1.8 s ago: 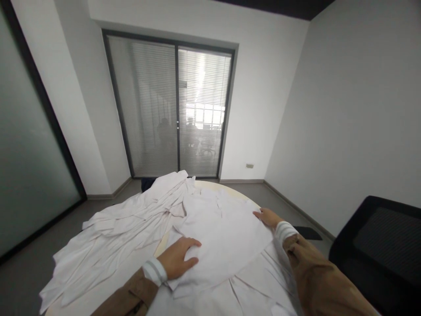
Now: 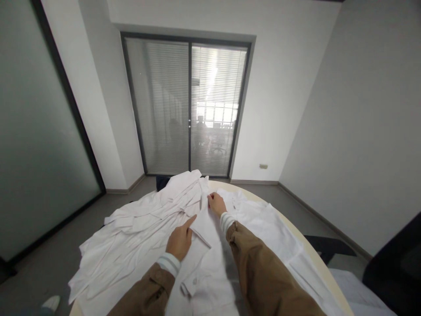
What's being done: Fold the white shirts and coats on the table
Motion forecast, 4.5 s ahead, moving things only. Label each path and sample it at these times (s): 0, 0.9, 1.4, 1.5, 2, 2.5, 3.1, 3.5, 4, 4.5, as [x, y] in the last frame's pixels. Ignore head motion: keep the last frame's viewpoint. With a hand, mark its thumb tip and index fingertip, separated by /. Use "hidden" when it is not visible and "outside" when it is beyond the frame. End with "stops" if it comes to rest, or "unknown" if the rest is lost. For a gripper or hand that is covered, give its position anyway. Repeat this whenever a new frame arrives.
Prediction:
white shirt: [227, 255] [225, 255] [228, 255] [230, 257] [239, 271] [239, 271] [239, 271] [236, 276] [241, 281] [239, 262]
left hand: [189, 230]/[195, 217] [195, 234]/[202, 233] [195, 238]/[201, 231] [196, 236]/[199, 230] [207, 248]/[208, 234] [205, 260]/[206, 237] [196, 225]/[192, 219] [196, 221]/[195, 221] [208, 227]/[204, 216] [220, 256]/[220, 233]
right hand: [209, 197]/[208, 200] [204, 201]/[204, 203] [211, 208]/[208, 203] [219, 211]/[216, 204] [240, 230]/[241, 218] [254, 241]/[255, 224] [237, 248]/[233, 225] [223, 267]/[217, 241] [213, 278]/[207, 245] [210, 211]/[217, 206]

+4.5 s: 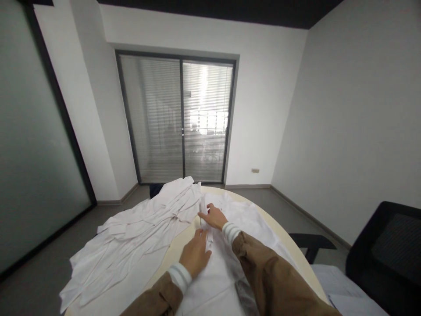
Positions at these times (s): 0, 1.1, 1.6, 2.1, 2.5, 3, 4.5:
white shirt: [225, 256] [233, 257] [240, 258] [232, 259] stops
left hand: [208, 253]/[208, 233] [227, 252]/[228, 254] [237, 283]/[243, 285] [218, 263]/[220, 267] [218, 286]/[225, 285] outside [209, 311]/[216, 301]
right hand: [200, 213]/[207, 208] [210, 221]/[214, 209] [219, 230]/[222, 207] [227, 233]/[218, 227] [229, 231]/[221, 228] stops

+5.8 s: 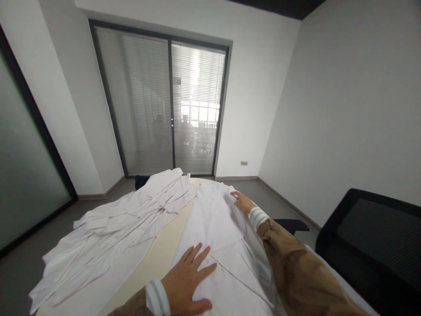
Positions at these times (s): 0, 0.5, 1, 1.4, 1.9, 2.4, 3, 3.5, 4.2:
white shirt: [222, 246] [215, 244] [205, 242] [205, 243] [205, 244] [205, 246] [206, 241] [209, 237] [208, 237]
left hand: [206, 313]/[217, 266] [197, 315]/[212, 265] [208, 308]/[229, 272] outside/[220, 302] outside outside [206, 299]/[213, 274] [202, 296]/[219, 260] [219, 293]/[223, 257]

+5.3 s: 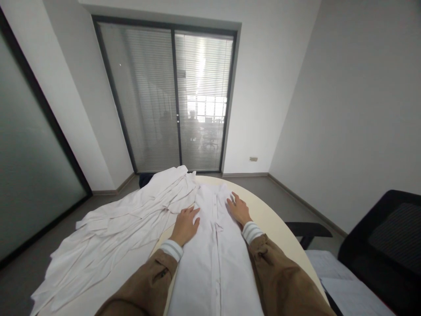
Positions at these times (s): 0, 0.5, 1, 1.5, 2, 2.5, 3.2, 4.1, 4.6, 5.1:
white shirt: [214, 246] [213, 241] [212, 245] [212, 276] [216, 271] [218, 271] [218, 273] [214, 262] stops
left hand: [198, 218]/[199, 209] [198, 215]/[203, 206] [193, 214]/[200, 204] [189, 229]/[189, 219] [187, 226]/[193, 222] [187, 218]/[190, 212] [196, 234]/[188, 225] [196, 237]/[190, 218] [192, 237]/[194, 230] [192, 251]/[193, 244]
right hand: [229, 200]/[233, 194] [222, 193]/[222, 194] [220, 190]/[225, 188] [223, 256]/[219, 223] [223, 250]/[225, 249] [225, 246]/[221, 234] [230, 246]/[225, 236] [230, 234]/[231, 219] [233, 235]/[233, 221] [231, 245]/[228, 223]

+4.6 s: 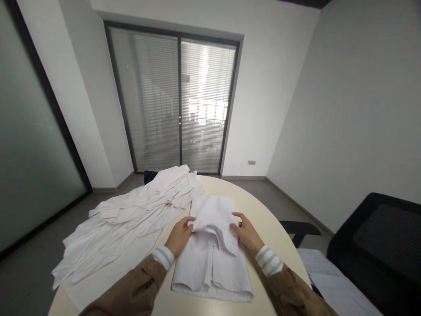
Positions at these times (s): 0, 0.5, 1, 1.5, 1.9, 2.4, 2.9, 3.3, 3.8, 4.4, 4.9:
white shirt: [213, 246] [213, 246] [212, 238] [213, 239] [212, 232] [213, 233] [212, 232] [212, 232] [212, 232] [212, 233] [211, 229]
left hand: [194, 225]/[196, 220] [195, 236]/[195, 231] [195, 229]/[197, 222] [194, 229]/[192, 224] [194, 236]/[197, 227] [195, 240]/[197, 230] [194, 232]/[193, 216] [187, 228]/[191, 225] [193, 242]/[200, 234] [192, 246]/[197, 241] [197, 246]/[202, 233]
right hand: [231, 225]/[231, 214] [229, 232]/[226, 215] [232, 225]/[229, 214] [229, 230]/[225, 219] [226, 239]/[224, 215] [227, 240]/[224, 230] [229, 240]/[224, 222] [234, 231]/[229, 221] [228, 243]/[222, 237] [227, 245]/[220, 236] [224, 244]/[219, 232]

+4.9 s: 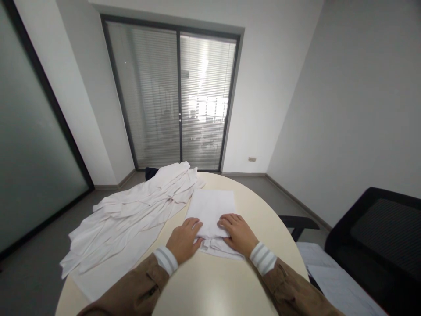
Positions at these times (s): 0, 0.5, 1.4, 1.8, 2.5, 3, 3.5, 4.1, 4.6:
white shirt: [212, 223] [214, 224] [215, 227] [217, 238] [214, 242] [214, 246] [213, 246] [212, 244] [210, 246]
left hand: [200, 239]/[204, 227] [199, 235]/[204, 230] [202, 245]/[202, 246] [204, 253]/[207, 253] [193, 205]/[193, 198] [194, 206]/[193, 200] [191, 204]/[187, 203] [192, 200]/[187, 196] [188, 201]/[186, 196]
right hand: [226, 237]/[220, 226] [231, 236]/[227, 229] [225, 254]/[219, 246] [236, 210]/[234, 199] [232, 205]/[230, 202] [231, 207]/[230, 205] [233, 201]/[230, 199] [229, 204]/[230, 197] [225, 210]/[226, 203]

